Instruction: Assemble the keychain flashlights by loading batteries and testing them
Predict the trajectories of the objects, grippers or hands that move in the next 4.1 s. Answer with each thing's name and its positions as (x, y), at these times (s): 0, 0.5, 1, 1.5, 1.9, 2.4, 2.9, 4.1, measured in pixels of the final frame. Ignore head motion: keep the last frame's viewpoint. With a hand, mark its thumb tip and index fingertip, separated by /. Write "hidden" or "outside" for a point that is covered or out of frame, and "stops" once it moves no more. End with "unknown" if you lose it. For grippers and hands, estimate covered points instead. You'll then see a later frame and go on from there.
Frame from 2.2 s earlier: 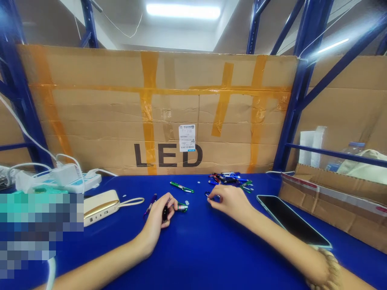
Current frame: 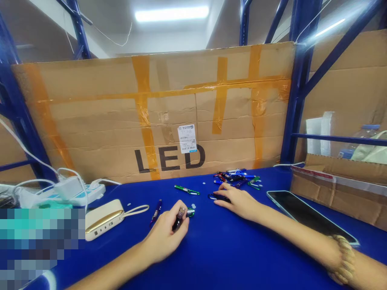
black keychain flashlight body: (179, 219) (181, 218) (195, 217) (196, 220) (205, 233) (202, 235) (188, 212) (176, 207)
black carabiner with end cap: (212, 197) (212, 197) (212, 197) (212, 197) (212, 197) (212, 197) (212, 197) (209, 215)
silver button battery: hidden (217, 188) (204, 212) (202, 218) hidden hidden hidden hidden
left hand: (188, 216)/(184, 222) (193, 215)/(187, 221) (199, 220)/(201, 227) (197, 223)/(203, 228) (202, 237)/(205, 245) (200, 236)/(207, 240) (195, 212)/(194, 220) (187, 203)/(185, 211)
right hand: (216, 200)/(212, 194) (217, 194)/(215, 191) (204, 212)/(205, 210) (202, 217)/(206, 218) (210, 233)/(219, 236) (205, 234)/(223, 250) (209, 211)/(210, 205) (202, 216)/(197, 215)

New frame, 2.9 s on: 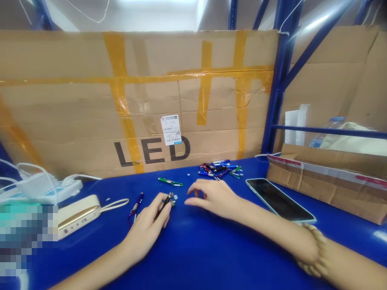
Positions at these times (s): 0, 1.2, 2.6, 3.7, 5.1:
black keychain flashlight body: (165, 203) (152, 199) (167, 215) (159, 205) (160, 220)
black carabiner with end cap: (197, 193) (184, 205) (183, 222) (174, 212) (173, 206)
left hand: (173, 203)/(172, 211) (164, 194)/(162, 202) (175, 215)/(172, 220) (171, 203)/(164, 210) (178, 218)/(157, 225)
right hand: (187, 200)/(190, 195) (178, 206)/(175, 206) (185, 223)/(188, 228) (174, 217)/(169, 208) (175, 209)/(171, 207)

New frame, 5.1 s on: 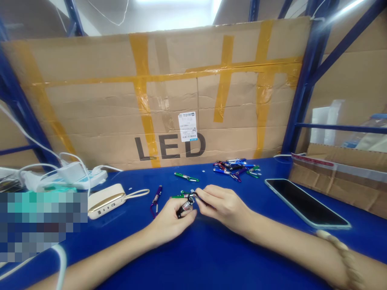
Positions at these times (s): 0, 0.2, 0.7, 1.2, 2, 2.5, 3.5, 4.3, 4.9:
black keychain flashlight body: (184, 209) (184, 207) (175, 194) (180, 197) (175, 194) (176, 196) (197, 219) (196, 214) (195, 199)
black carabiner with end cap: (197, 197) (197, 196) (199, 194) (198, 196) (206, 201) stops
left hand: (201, 208)/(181, 213) (201, 211)/(180, 215) (193, 191)/(177, 200) (197, 198)/(185, 201) (193, 192)/(182, 195) (195, 197)/(182, 199) (203, 221)/(202, 226) (205, 219)/(200, 223) (196, 201)/(196, 214)
right hand: (199, 199)/(194, 198) (199, 198)/(195, 198) (202, 195)/(201, 202) (199, 199)/(199, 205) (202, 194)/(196, 192) (194, 204)/(196, 204) (204, 212)/(210, 220) (201, 209)/(207, 215) (203, 208)/(202, 199)

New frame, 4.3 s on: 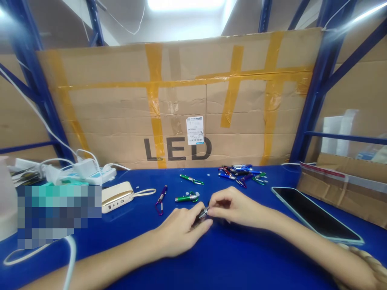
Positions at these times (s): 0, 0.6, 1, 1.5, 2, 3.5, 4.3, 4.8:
black keychain flashlight body: (201, 215) (201, 201) (201, 202) (208, 217) (207, 222) (206, 213) (202, 212) (199, 202)
left hand: (209, 220)/(204, 225) (201, 202)/(200, 215) (202, 203)/(206, 210) (207, 219)/(209, 224) (206, 225)/(210, 230) (206, 216)/(212, 218) (202, 213)/(210, 216) (202, 202)/(204, 209)
right hand: (206, 211)/(211, 217) (208, 210)/(207, 201) (207, 199)/(206, 200) (216, 215)/(223, 225) (212, 221)/(221, 237) (213, 211)/(218, 210) (204, 212)/(214, 229) (207, 200)/(210, 210)

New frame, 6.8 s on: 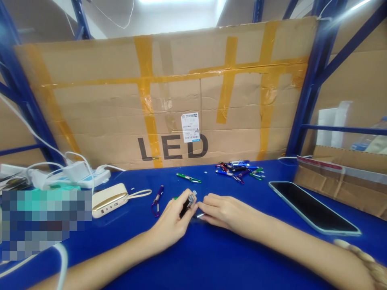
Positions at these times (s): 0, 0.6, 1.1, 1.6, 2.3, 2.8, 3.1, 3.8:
black carabiner with end cap: (201, 214) (200, 212) (201, 211) (199, 208) (202, 206) (198, 202) (198, 201) (199, 191)
right hand: (201, 218)/(203, 216) (201, 217)/(200, 213) (201, 214)/(200, 208) (201, 209)/(202, 210) (201, 209)/(205, 209) (199, 203)/(199, 203) (196, 204)/(200, 206) (202, 195)/(197, 193)

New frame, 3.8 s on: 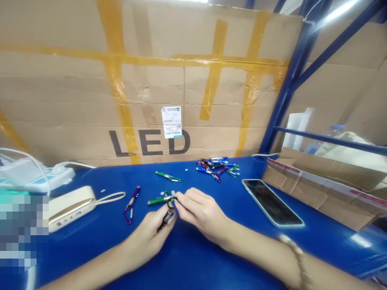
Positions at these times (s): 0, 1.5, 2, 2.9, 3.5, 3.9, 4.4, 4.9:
black keychain flashlight body: (167, 217) (155, 208) (173, 215) (178, 235) (173, 217) (154, 203) (157, 204) (153, 212)
black carabiner with end cap: (174, 201) hidden hidden (183, 204) (183, 204) (191, 195) (184, 203) (186, 201)
left hand: (177, 215)/(173, 225) (172, 201)/(167, 211) (177, 215)/(179, 225) (177, 239)/(178, 244) (177, 218)/(174, 224) (166, 192)/(159, 205) (172, 201)/(163, 207) (171, 206)/(154, 217)
right hand: (177, 206)/(173, 201) (180, 210)/(178, 199) (179, 206)/(176, 207) (181, 232)/(192, 239) (180, 217)/(186, 214) (190, 196)/(186, 193) (184, 206)/(185, 204) (187, 188)/(182, 180)

